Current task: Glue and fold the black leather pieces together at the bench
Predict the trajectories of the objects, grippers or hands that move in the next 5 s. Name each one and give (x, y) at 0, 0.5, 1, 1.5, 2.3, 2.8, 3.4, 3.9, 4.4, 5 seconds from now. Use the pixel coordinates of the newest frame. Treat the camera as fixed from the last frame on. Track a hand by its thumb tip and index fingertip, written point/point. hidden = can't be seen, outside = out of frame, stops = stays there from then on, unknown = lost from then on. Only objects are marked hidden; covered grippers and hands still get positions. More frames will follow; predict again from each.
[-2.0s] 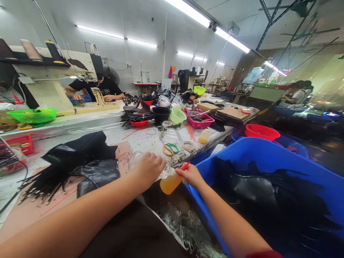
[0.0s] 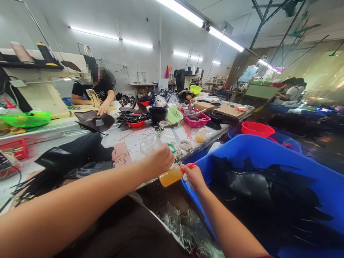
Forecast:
amber glue squeeze bottle with red nozzle: (172, 176) (173, 175) (168, 176) (156, 162) (152, 164) (151, 163) (153, 164) (154, 173) (152, 163) (159, 156)
clear plastic bottle: (153, 148) (151, 156) (139, 143) (139, 139) stops
crumpled white tissue: (185, 177) (185, 177) hidden hidden (162, 164) (157, 160) (155, 162) (155, 165) (163, 167) (178, 169)
left hand: (167, 163)/(171, 162) (154, 163)/(163, 157) (140, 145)/(137, 141) (158, 153)/(161, 145) (143, 152)/(143, 153) (144, 153)/(144, 156) (150, 155)/(151, 160) (149, 155)/(150, 160) (139, 150)/(140, 154) (138, 147)/(141, 148)
right hand: (180, 163)/(183, 169) (179, 167)/(181, 169) (171, 169)/(173, 169) (160, 156)/(158, 147) (163, 167)/(156, 162) (158, 168)/(150, 164) (158, 169)/(152, 166) (158, 171)/(150, 171) (165, 174)/(159, 167) (176, 170)/(176, 167)

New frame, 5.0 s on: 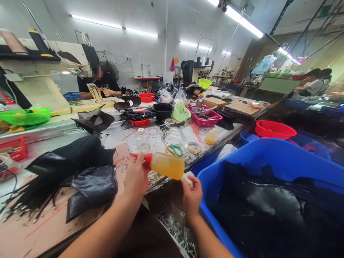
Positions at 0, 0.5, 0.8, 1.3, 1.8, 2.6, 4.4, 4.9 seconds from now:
amber glue squeeze bottle with red nozzle: (166, 166) (165, 179) (168, 182) (157, 183) (159, 189) (155, 183) hidden (154, 173)
clear plastic bottle: (142, 141) (142, 141) (142, 141) (142, 141) (142, 141) (142, 141) (176, 148) (178, 144)
crumpled white tissue: (188, 178) (174, 177) (187, 171) (173, 193) (160, 175) (185, 200) hidden hidden
left hand: (142, 153)/(144, 155) (151, 158)/(152, 162) (154, 159)/(156, 162) (151, 158)/(150, 164) (154, 160)/(153, 165) (146, 157)/(146, 163) unknown
right hand: (186, 180)/(185, 177) (173, 179)/(166, 179) (178, 172)/(176, 168) (178, 205)/(169, 204) (165, 181)/(159, 178) (186, 197)/(187, 207) (179, 149)/(170, 148) (178, 148)/(171, 147)

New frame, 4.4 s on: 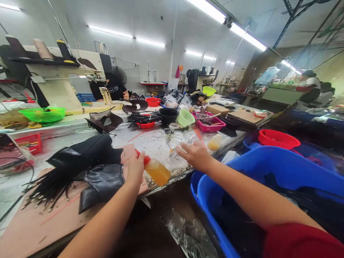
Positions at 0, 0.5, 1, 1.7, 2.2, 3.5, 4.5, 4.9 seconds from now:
amber glue squeeze bottle with red nozzle: hidden (161, 172) (162, 172) (163, 174) (163, 178) (169, 173) (170, 169) (169, 169)
clear plastic bottle: (184, 148) (188, 143) (180, 143) (169, 144) (165, 144) stops
crumpled white tissue: hidden hidden hidden hidden hidden (165, 183) (182, 183) (189, 173)
right hand: (185, 151)/(177, 149) (186, 149)/(178, 148) (180, 147)/(171, 148) (174, 146)/(171, 137) (164, 146)/(167, 141) (167, 197)/(160, 196) (179, 190)/(173, 191) (188, 178)/(184, 173)

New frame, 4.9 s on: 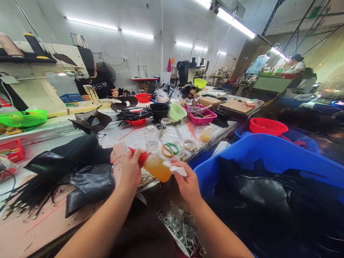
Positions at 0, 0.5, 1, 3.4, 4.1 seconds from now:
amber glue squeeze bottle with red nozzle: (157, 166) (156, 166) (153, 160) hidden (140, 174)
crumpled white tissue: (176, 168) (163, 176) (182, 169) (172, 170) hidden
right hand: (175, 173)/(171, 168) (160, 191)/(158, 190) (181, 173)/(177, 164) (165, 168)/(165, 166) (171, 207)/(172, 202)

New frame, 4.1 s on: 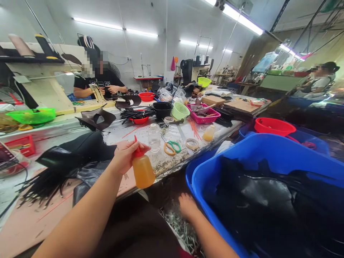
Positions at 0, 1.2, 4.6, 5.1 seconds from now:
amber glue squeeze bottle with red nozzle: (143, 169) (156, 164) (146, 148) (146, 148)
left hand: (143, 142)/(143, 148) (149, 138)/(150, 145) unknown
right hand: (173, 204)/(174, 199) (171, 186)/(168, 188) (33, 225)/(27, 229) (39, 208)/(40, 200)

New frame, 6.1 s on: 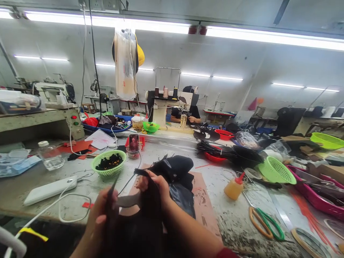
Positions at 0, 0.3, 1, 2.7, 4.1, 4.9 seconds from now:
black leather piece with zipper: (139, 219) (132, 239) (127, 234) (127, 218) (135, 222) (135, 222)
left hand: (106, 209)/(117, 202) (127, 212)/(121, 215) (128, 214)/(131, 215) (132, 207)/(132, 213) (142, 203)/(142, 206) (142, 201)/(142, 204)
right hand: (148, 174)/(146, 184) (135, 203)/(141, 198) (129, 227)/(135, 218) unknown

